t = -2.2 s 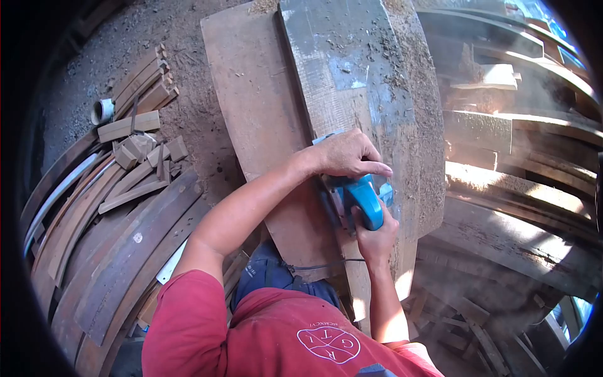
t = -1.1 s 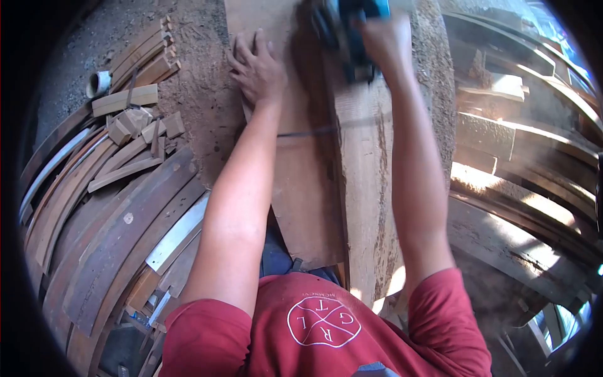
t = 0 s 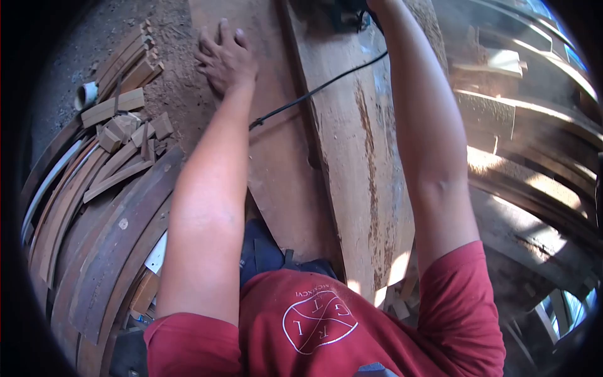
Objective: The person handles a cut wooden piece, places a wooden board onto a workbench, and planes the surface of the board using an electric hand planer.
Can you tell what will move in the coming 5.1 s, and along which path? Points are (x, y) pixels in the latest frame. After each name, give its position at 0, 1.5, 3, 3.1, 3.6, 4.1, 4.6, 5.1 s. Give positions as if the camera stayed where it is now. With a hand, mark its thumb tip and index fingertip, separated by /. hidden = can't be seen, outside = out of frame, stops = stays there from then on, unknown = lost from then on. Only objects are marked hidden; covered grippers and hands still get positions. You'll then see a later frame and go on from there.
teal electric hand planer: hidden (374, 53) (415, 131) (415, 226) (426, 89) (397, 7) (400, 219) (378, 50)
black power cord: hidden (306, 134) (327, 214) (342, 258) (351, 236) (343, 134) (341, 272) (334, 207)

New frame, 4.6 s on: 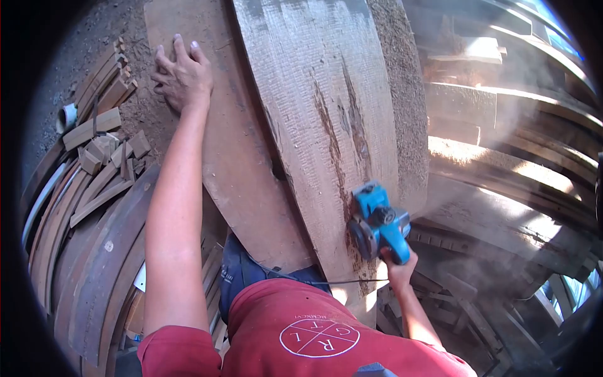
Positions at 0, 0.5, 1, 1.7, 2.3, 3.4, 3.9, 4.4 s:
teal electric hand planer: (378, 224) (334, 47) (363, 215) (368, 306) (345, 225) (336, 251) (270, 83) outside
black power cord: (320, 283) (299, 221) (326, 287) (342, 324) (311, 288) (304, 298) (251, 242) (215, 197)
right hand: (381, 245)/(391, 230) (352, 42)/(360, 40) unknown

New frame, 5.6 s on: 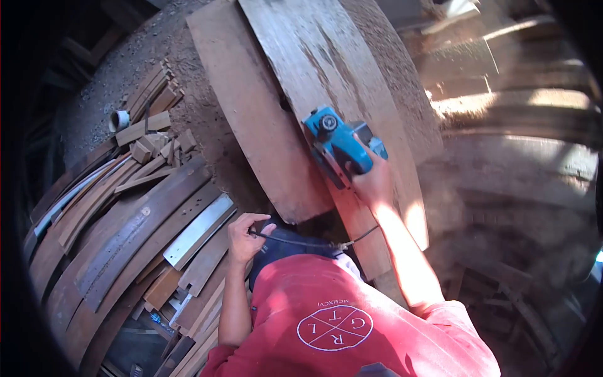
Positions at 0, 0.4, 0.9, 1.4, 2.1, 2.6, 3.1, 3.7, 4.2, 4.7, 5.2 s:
teal electric hand planer: (341, 146) (275, 18) (273, 2) (395, 253) (339, 110) (282, 4) (298, 32) (407, 256) (343, 87) (334, 69) (327, 53)
black power cord: (334, 246) (296, 155) (259, 111) (351, 284) (335, 245) (275, 105) (274, 138) (369, 293) (352, 228) (324, 189) (296, 151)
left hand: (272, 228)/(266, 216) (229, 175)/(226, 168) (212, 183)/(218, 185) (296, 253)/(293, 254) (271, 220)/(271, 222) (219, 171)/(227, 169) (214, 202)/(224, 203) (330, 278)/(333, 270) (284, 227)/(288, 221) unknown
right hand: (350, 165)/(356, 135) (284, 16)/(289, 10) outside (397, 267)/(409, 250) (348, 124)/(354, 98) outside (281, 1)/outside (409, 270)/(420, 255) (355, 93)/(362, 78) unknown

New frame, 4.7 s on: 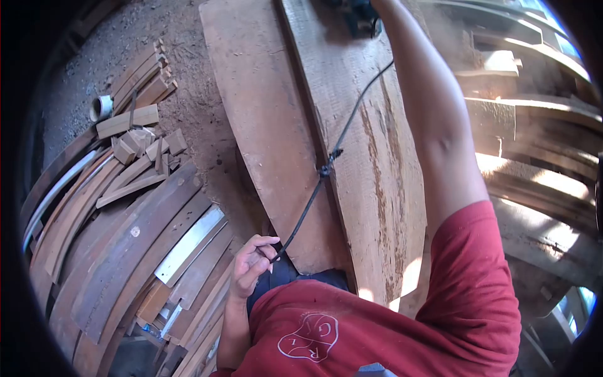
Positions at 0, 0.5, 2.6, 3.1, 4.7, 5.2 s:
teal electric hand planer: (395, 155) (392, 131) (394, 96) (413, 301) hidden (416, 298)
black power cord: (354, 267) (333, 231) (338, 213) (386, 331) hidden (389, 328)

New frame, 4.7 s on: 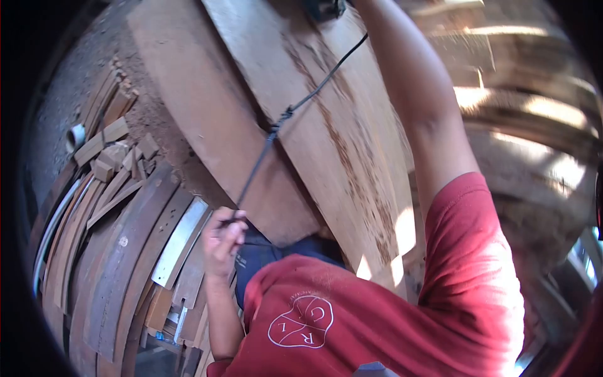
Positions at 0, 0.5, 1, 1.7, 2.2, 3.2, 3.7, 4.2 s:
teal electric hand planer: hidden (418, 256) (413, 172) outside (329, 7) (381, 194) outside outside
black power cord: hidden (388, 295) (389, 256) (295, 84) (273, 111) (359, 287) (317, 159) (231, 119)

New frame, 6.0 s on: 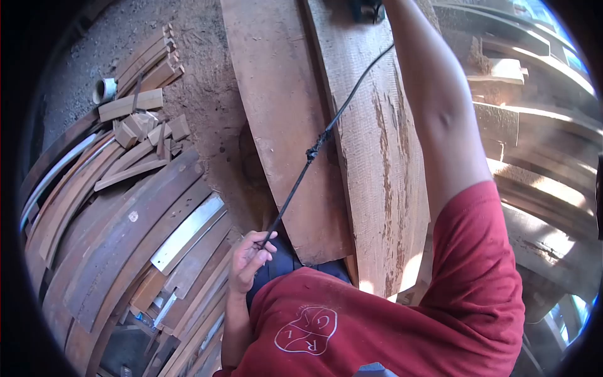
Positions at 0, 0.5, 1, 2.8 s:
teal electric hand planer: hidden (369, 107) (372, 313) hidden
black power cord: hidden (315, 227) (354, 332) hidden

